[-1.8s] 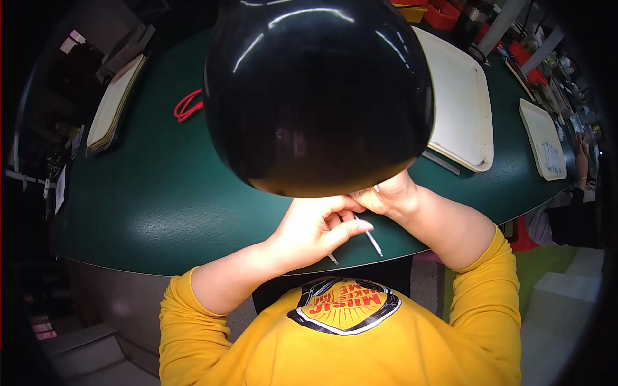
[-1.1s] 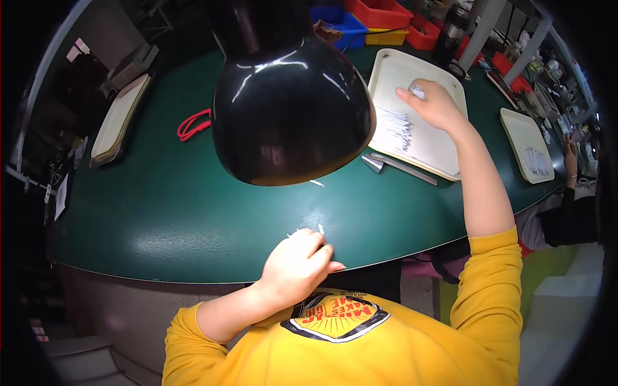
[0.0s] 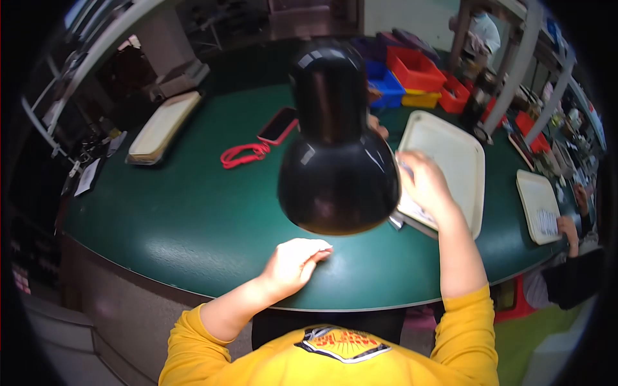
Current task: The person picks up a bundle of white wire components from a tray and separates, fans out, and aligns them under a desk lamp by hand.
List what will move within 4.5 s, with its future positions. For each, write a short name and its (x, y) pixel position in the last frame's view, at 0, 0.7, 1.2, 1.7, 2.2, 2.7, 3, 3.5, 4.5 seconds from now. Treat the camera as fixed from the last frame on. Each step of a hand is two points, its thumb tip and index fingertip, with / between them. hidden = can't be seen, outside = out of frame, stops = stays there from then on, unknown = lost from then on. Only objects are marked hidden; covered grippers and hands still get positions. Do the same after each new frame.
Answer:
pile of white wires: (413, 204) hidden hidden hidden hidden hidden hidden hidden (420, 129)
a few white wires: hidden (322, 244) (321, 265) (321, 269) (323, 271) (319, 270) (322, 268) hidden hidden
left hand: (323, 254)/(328, 249) (321, 228)/(333, 226) (326, 253)/(339, 258) (320, 259)/(333, 264) (321, 257)/(335, 259) (319, 256)/(328, 247) (321, 257)/(327, 255) (340, 268)/(347, 255) (328, 251)/(336, 247)
right hand: (398, 167)/(401, 157) (348, 221)/(339, 202) (343, 235)/(337, 214) (352, 256)/(347, 231) (349, 254)/(344, 227) (333, 249)/(328, 220) (340, 246)/(334, 211) (404, 184)/(404, 181) (426, 141)/(429, 134)

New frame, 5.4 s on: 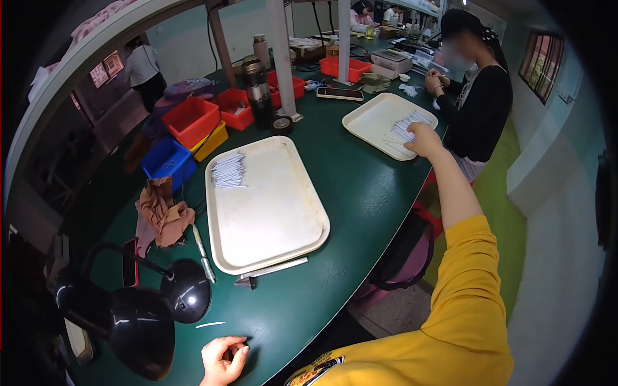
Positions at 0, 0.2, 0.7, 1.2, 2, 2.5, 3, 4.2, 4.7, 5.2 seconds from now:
large bundle of white wires: (404, 131) (401, 132) (401, 129) (403, 128) (383, 161) (288, 270) (187, 353) hidden (194, 362) (198, 354)
left hand: (244, 347)/(240, 342) (242, 345)/(239, 342) (240, 341)/(238, 344) (239, 339)/(237, 345) (242, 339)/(239, 343) (243, 351)/(228, 338) (200, 347)/(197, 335) (235, 361)/(231, 353) (210, 353)/(204, 349) (204, 353)/(212, 353)
right hand: (407, 146)/(410, 131) (402, 152)/(403, 126) (400, 138)/(404, 124) (403, 142)/(405, 132) (372, 157)/(373, 155) (273, 283)/(273, 274) (204, 366)/(187, 353) outside (204, 348)/(185, 345) (209, 329)/(210, 327)

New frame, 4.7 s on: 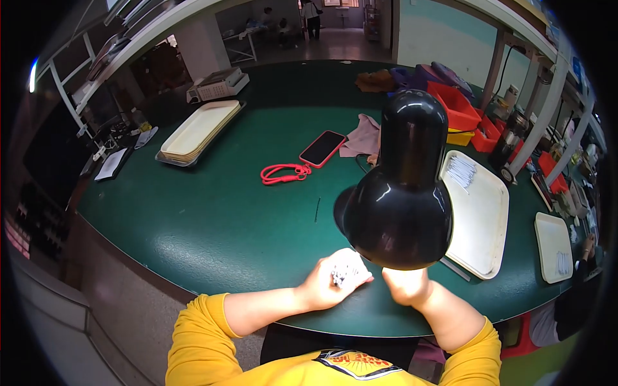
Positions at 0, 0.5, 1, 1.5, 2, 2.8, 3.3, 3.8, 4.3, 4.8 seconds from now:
large bundle of white wires: (345, 273) (353, 271) (344, 270) (339, 267) (337, 267) (332, 268) (339, 263) (346, 258) (344, 263) (338, 271)
left hand: (367, 279)/(364, 271) (373, 276)/(374, 281) (362, 285)/(359, 285) (350, 286)/(351, 278) (350, 282)/(356, 272) (342, 287)/(339, 287) (358, 278)/(355, 283) (365, 269)/(364, 268) (361, 277)/(364, 278) (354, 286)/(350, 288)
right hand: (378, 272)/(373, 256) (381, 260)/(379, 260) (418, 242)/(403, 233) (422, 226)/(398, 212) unknown

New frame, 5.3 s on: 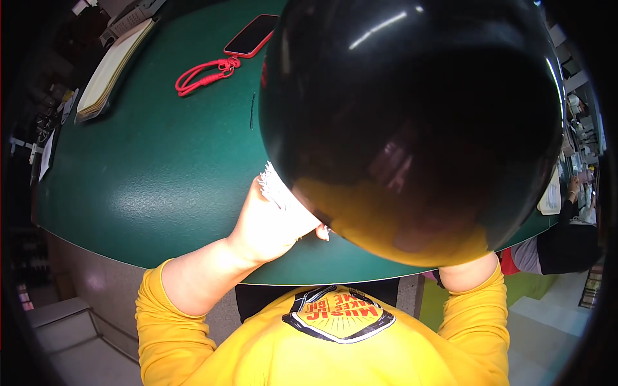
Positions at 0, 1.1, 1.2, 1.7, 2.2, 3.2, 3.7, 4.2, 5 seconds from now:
left hand: (314, 224)/(308, 227) (313, 231)/(302, 180) (312, 233)/(296, 178) (313, 235)/(305, 169) (308, 231)/(306, 183) (315, 225)/(315, 231) (333, 224)/(336, 234) (319, 218)/(319, 229) (323, 219)/(319, 228)

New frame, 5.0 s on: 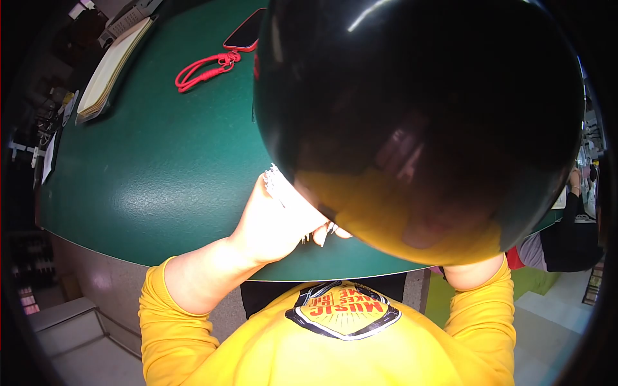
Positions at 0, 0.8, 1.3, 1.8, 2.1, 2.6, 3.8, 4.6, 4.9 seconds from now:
left hand: (327, 214)/(323, 223) (336, 220)/(341, 220) (325, 217)/(325, 219) (324, 216)/(321, 223) (325, 217)/(315, 225) (320, 219)/(303, 198) (313, 224)/(315, 206) (327, 225)/(329, 219) (326, 226)/(329, 224)

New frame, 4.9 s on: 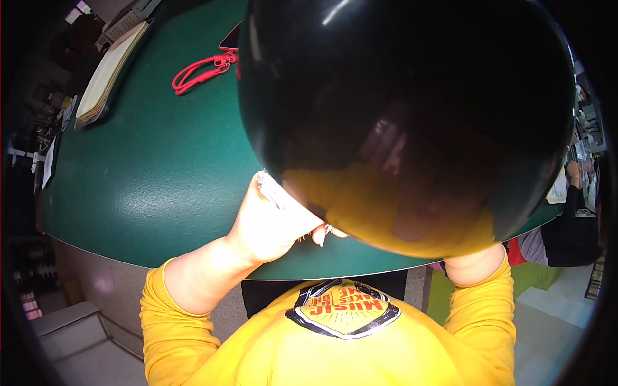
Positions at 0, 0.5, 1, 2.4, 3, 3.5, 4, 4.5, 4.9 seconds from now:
large bundle of white wires: (287, 202) (293, 206) (298, 207) (289, 193) (291, 196) (290, 198) (288, 196) stops
left hand: (323, 223)/(326, 221) (320, 228)/(327, 230) (333, 224)/(340, 235) (326, 207)/(328, 221) (327, 213)/(333, 221) (328, 214)/(331, 224) (322, 211)/(321, 227) (323, 209)/(320, 222) (324, 210)/(331, 218)
right hand: (360, 199)/(358, 160) (361, 207)/(355, 172) (356, 199)/(347, 167) (367, 206)/(359, 175) (367, 201)/(358, 172) (379, 208)/(369, 179) (389, 190)/(379, 164) (388, 203)/(378, 179) (390, 200)/(378, 177)

